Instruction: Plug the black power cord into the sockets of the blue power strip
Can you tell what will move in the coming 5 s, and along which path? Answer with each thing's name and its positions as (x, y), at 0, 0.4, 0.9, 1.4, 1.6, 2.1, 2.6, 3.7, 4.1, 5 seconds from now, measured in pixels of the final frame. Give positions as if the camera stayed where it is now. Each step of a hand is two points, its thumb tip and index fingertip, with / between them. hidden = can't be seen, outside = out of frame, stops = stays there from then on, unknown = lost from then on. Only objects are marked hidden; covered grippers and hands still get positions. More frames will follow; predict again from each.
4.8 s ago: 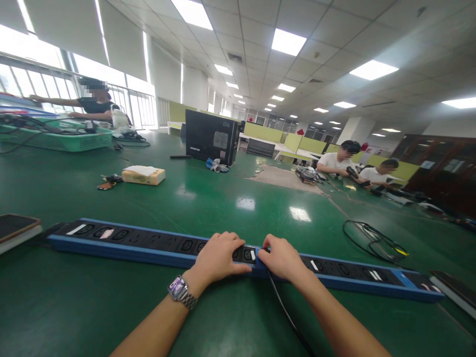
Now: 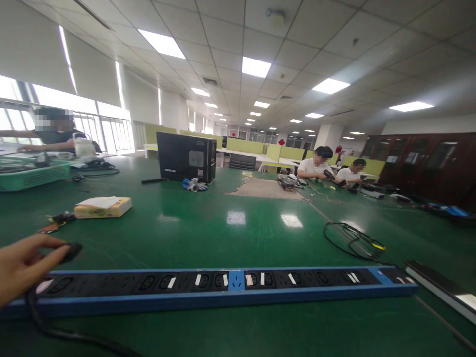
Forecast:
black power cord with plug: hidden hidden (345, 338) (399, 349) (415, 352) (403, 330) (399, 332) (473, 343) outside outside

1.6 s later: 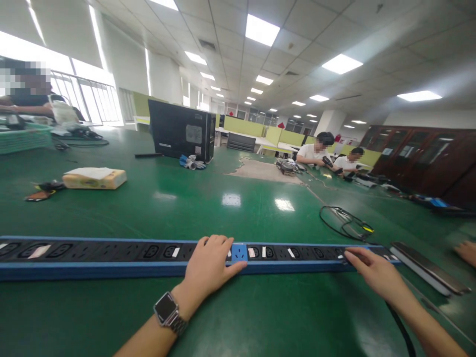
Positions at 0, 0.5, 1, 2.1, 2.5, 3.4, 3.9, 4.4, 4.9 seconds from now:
black power cord with plug: (394, 313) (385, 297) (381, 299) (439, 307) (445, 322) (448, 331) (450, 337) (453, 348) (430, 306)
right hand: (347, 252)/(345, 251) (331, 244)/(331, 245) (327, 245)/(332, 250) (377, 245)/(375, 246) (372, 247)/(370, 247) unknown

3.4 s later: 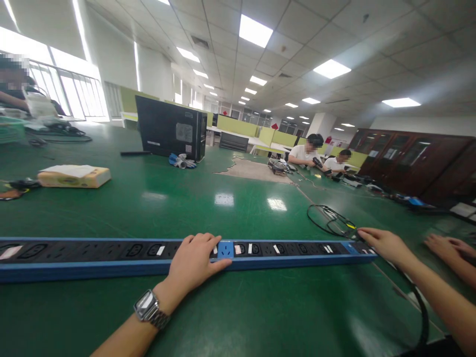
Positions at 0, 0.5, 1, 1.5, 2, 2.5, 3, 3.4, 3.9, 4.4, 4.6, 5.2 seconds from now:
black power cord with plug: (415, 317) (417, 322) (419, 332) (401, 295) (368, 289) (363, 304) (390, 296) (388, 290) (389, 289) (396, 304) (401, 301) (399, 290)

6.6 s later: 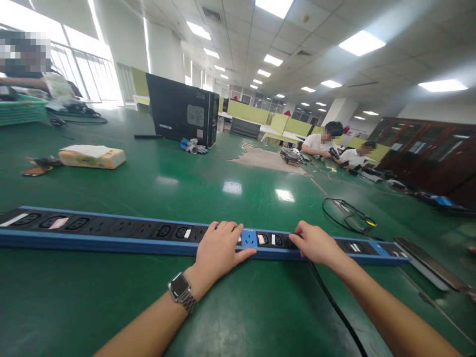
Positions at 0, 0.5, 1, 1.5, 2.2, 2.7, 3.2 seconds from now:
black power cord with plug: (326, 292) (328, 277) (282, 276) (280, 280) (280, 279) (265, 284) (284, 270)
left hand: (255, 249)/(245, 227) (245, 248)/(237, 229) (236, 252)/(238, 228) (238, 252)/(238, 228) (237, 252)/(237, 228) (237, 251)/(238, 228) (237, 246)/(237, 229)
right hand: (291, 234)/(296, 237) (286, 218)/(290, 222) (251, 226)/(255, 229) (255, 223)/(259, 227) (249, 229)/(254, 229) (249, 231)/(252, 230) (256, 209)/(261, 211)

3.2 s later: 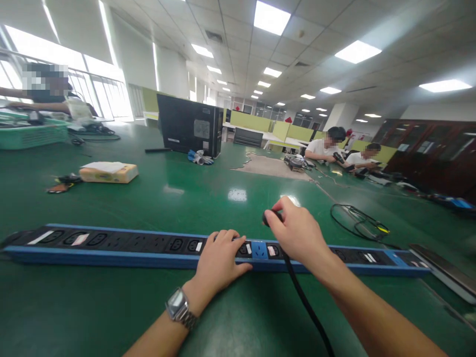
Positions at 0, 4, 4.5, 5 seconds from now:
black power cord with plug: (296, 284) outside (196, 308) (301, 263)
left hand: (246, 259)/(246, 241) (113, 237)/(113, 234) unknown

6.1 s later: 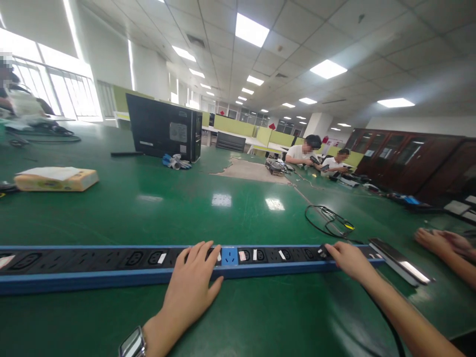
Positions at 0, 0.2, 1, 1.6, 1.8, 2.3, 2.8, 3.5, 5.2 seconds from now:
black power cord with plug: (381, 311) (365, 296) (403, 317) (412, 325) (407, 307) (325, 300) (303, 296) (313, 297) hidden
left hand: (217, 272)/(221, 247) (216, 273)/(221, 247) (223, 266)/(221, 247) stops
right hand: (325, 244)/(331, 256) (321, 245)/(328, 255) (364, 252)/(366, 260) (349, 247)/(355, 254) (350, 246)/(357, 254) (292, 247)/(291, 252) (278, 243)/(281, 248) (280, 246)/(282, 252) unknown

